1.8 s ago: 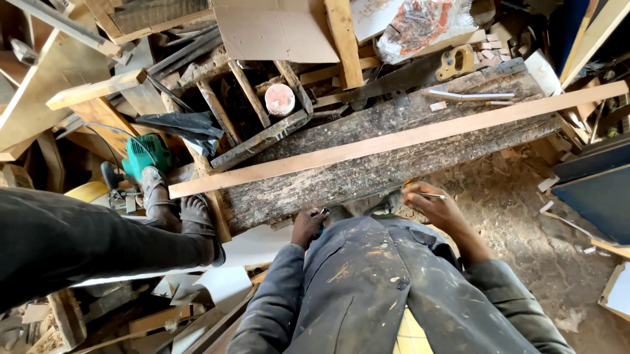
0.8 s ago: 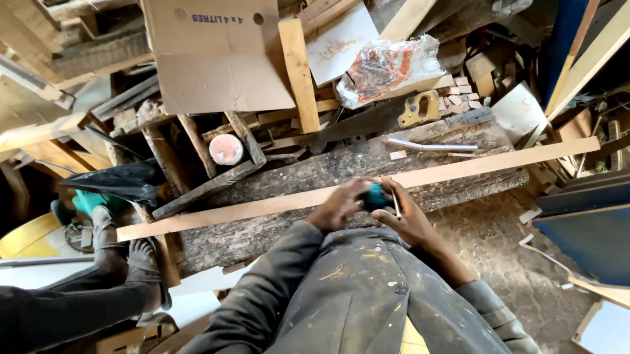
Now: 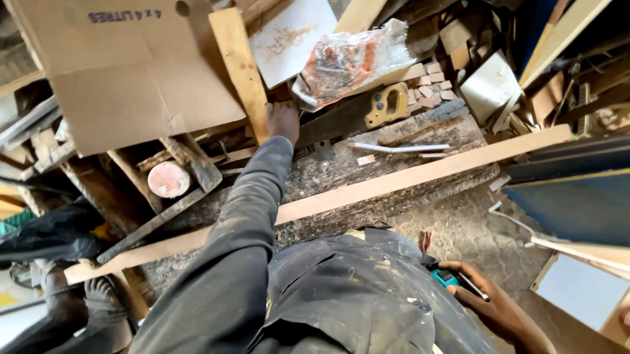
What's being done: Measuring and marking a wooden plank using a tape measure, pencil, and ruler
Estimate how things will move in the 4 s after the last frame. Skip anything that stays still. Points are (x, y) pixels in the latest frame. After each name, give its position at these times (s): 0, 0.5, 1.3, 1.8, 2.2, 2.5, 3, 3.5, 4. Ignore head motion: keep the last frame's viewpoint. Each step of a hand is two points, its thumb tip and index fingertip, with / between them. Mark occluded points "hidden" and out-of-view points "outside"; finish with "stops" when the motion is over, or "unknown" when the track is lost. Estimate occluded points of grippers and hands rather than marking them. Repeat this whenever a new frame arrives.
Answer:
teal tape measure: (445, 278) (431, 264) hidden hidden hidden hidden hidden hidden hidden
pencil: (472, 285) (484, 274) (470, 251) (413, 261) (372, 257) (381, 218) (401, 207) (436, 209) (418, 205)
metal try square ruler: hidden (294, 122) (267, 150) (332, 200) (323, 174) (354, 160) (359, 152) (366, 150) (370, 158)
left hand: (291, 114)/(291, 109) (280, 125)/(284, 116) (245, 142)/(249, 134) (320, 179)/(328, 184) (369, 233)/(369, 230) (371, 223)/(370, 204) (359, 213)/(367, 201) (362, 206)/(376, 197) (361, 207)/(374, 196)
right hand: (449, 285)/(437, 268) (456, 263)/(441, 261) (445, 247)/(435, 257) (384, 250)/(386, 233) (358, 250)/(358, 246) (369, 208)/(370, 207) (388, 205)/(389, 201) (426, 199)/(416, 195) (409, 202)/(406, 202)

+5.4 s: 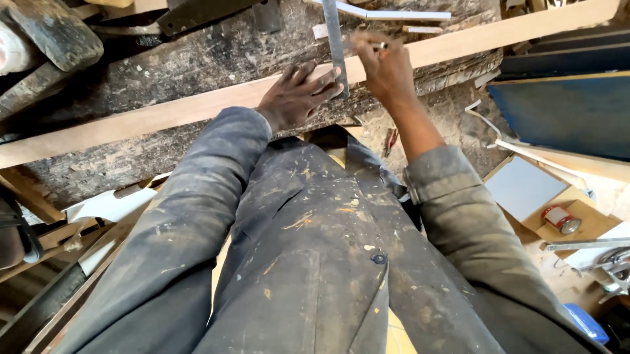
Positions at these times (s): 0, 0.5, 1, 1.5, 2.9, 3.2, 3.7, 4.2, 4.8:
long pale wooden plank: (325, 78) (320, 77) (315, 94) (318, 87) (315, 92) (318, 92) (324, 90) stops
pencil: (374, 46) (357, 47) (354, 61) (355, 61) (395, 100) (383, 100) (379, 95) (371, 97) (393, 48)
metal try square ruler: (335, 39) (334, 36) (332, 51) (331, 51) (334, 16) stops
left hand: (321, 111)/(340, 88) (312, 103)/(344, 87) (320, 124)/(334, 107) (324, 121)/(340, 104) (320, 109)/(342, 97) (322, 108)/(344, 96) (326, 112)/(347, 97) (327, 109)/(348, 96) (323, 113)/(348, 97)
right hand: (357, 43)/(363, 64) (361, 82)/(353, 60) (364, 93)/(355, 77) (362, 84)/(353, 69) (391, 107)/(381, 96) (384, 104)/(373, 91) (378, 102)/(371, 86) (368, 108)/(363, 93) (384, 57)/(373, 46)

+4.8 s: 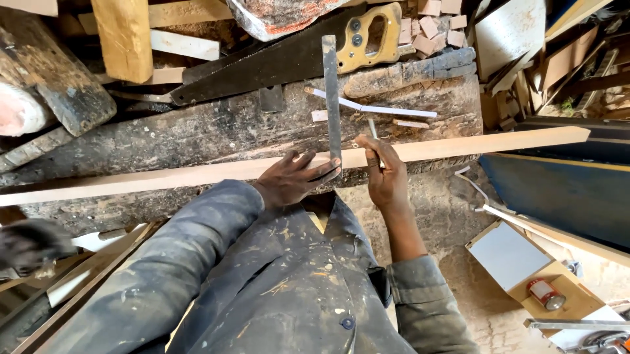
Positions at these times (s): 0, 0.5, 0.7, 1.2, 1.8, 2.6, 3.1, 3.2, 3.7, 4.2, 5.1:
long pale wooden plank: (315, 162) (307, 162) (302, 167) (305, 167) (301, 167) (302, 159) (281, 177) (281, 177) (281, 177) (282, 175) (289, 178)
pencil: (376, 142) (372, 132) (373, 142) (368, 144) (285, 137) (344, 133) (273, 209) (292, 221) (321, 259) (327, 253) (246, 254)
metal try square ruler: (333, 102) (311, 104) (286, 110) (285, 117) (206, 148) (146, 171) (148, 164) (151, 168) (161, 178) (162, 181) (180, 204)
left hand: (311, 182)/(335, 172) (297, 184)/(321, 172) (284, 188)/(303, 177) (279, 193)/(301, 179) (233, 211)/(241, 193) (168, 228)/(164, 214) (165, 211)/(161, 204) (167, 219)/(165, 210) (171, 216)/(169, 204) (172, 217)/(156, 183) (191, 238)/(191, 220)
right hand: (368, 148)/(359, 138) (366, 162)/(366, 149) (370, 163)/(367, 154) (358, 167)/(365, 161) (291, 179)/(284, 153) (338, 172)/(331, 145) (272, 237)/(265, 219) (288, 245)/(285, 227) (305, 270)/(311, 255) (310, 267)/(317, 251) (231, 267)/(247, 243)

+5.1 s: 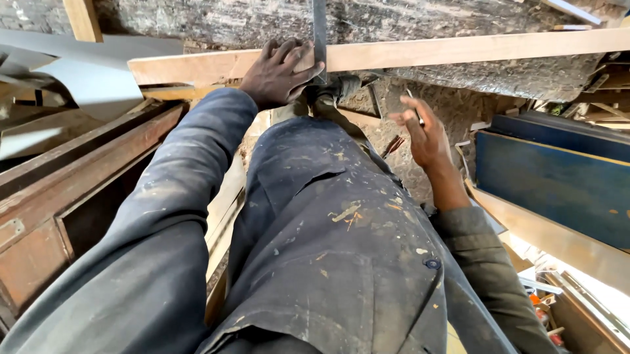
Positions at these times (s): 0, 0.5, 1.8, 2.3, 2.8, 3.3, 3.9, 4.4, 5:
long pale wooden plank: (453, 49) (443, 49) (436, 44) (428, 41) (418, 45) (412, 57) (416, 59) (442, 65) (444, 64)
pencil: (414, 106) (358, 77) (369, 25) (367, 29) (366, 32) (359, 35) (365, 57) (372, 79) (352, 77)
metal try square ruler: (320, 37) (320, 42) (319, 45) (314, 42) (309, 40) (311, 43) (309, 45) (314, 14) (316, 13)
left hand: (308, 88)/(322, 64) (305, 83)/(318, 62) (305, 80)/(319, 55) (293, 70)/(313, 46) (295, 57)/(306, 39) (300, 80)/(309, 56) (299, 71)/(308, 53) (298, 73)/(312, 52) (299, 74)/(316, 55)
right hand: (406, 111)/(399, 101) (354, 80)/(352, 67) (349, 27)/(355, 12) (357, 57)/(358, 21) (355, 58)/(358, 31) (353, 67)/(357, 45) (360, 63)/(357, 40) (366, 86)/(360, 73) (346, 76)/(342, 79)

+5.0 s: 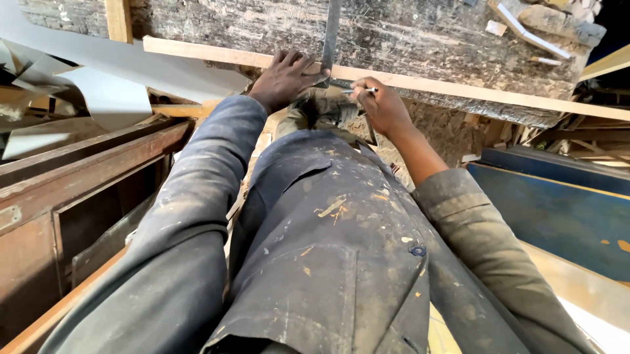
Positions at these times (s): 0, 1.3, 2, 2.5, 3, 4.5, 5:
long pale wooden plank: (443, 88) (436, 87) (437, 75) (425, 70) (427, 58) stops
pencil: (362, 90) (395, 96) (404, 58) (396, 50) (395, 47) (401, 66) (361, 76)
metal try square ruler: (331, 37) (326, 39) (308, 42) (314, 58) (325, 52) (330, 49) (332, 47)
left hand: (312, 89)/(329, 73) (293, 84)/(322, 74) (277, 88)/(303, 76) (289, 98)/(312, 86) (305, 81)/(331, 69) (305, 96)/(331, 86) (312, 97)/(334, 84)
right hand: (357, 89)/(352, 93) (385, 112)/(380, 96) (398, 82)/(395, 54) (391, 78)/(391, 52) (395, 63)/(389, 51) (389, 70)/(387, 72) (363, 84)/(357, 70)

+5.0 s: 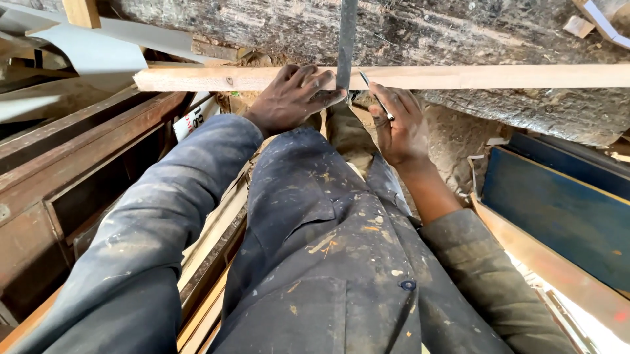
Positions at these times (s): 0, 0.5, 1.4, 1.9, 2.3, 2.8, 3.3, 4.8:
long pale wooden plank: (463, 77) (461, 77) (508, 83) (553, 70) (612, 93) (573, 91) stops
pencil: (376, 95) (373, 103) (437, 128) (526, 122) (584, 119) outside (616, 78) hidden
metal try square ruler: (346, 44) (344, 45) (344, 19) (329, 14) (404, 37) (470, 17) outside (622, 44)
left hand: (317, 102)/(344, 93) (320, 102)/(341, 93) (319, 104)/(339, 96) (302, 111)/(328, 98) (365, 126)/(402, 105) (409, 95)/(455, 69) (555, 108)/(598, 95) (524, 102)/(569, 101)
right hand: (377, 109)/(373, 85) (373, 122)/(372, 96) (435, 127)/(425, 120) (584, 61)/(575, 66) (577, 103)/(580, 111) (592, 107)/(611, 87) (579, 106)/(598, 92) unknown

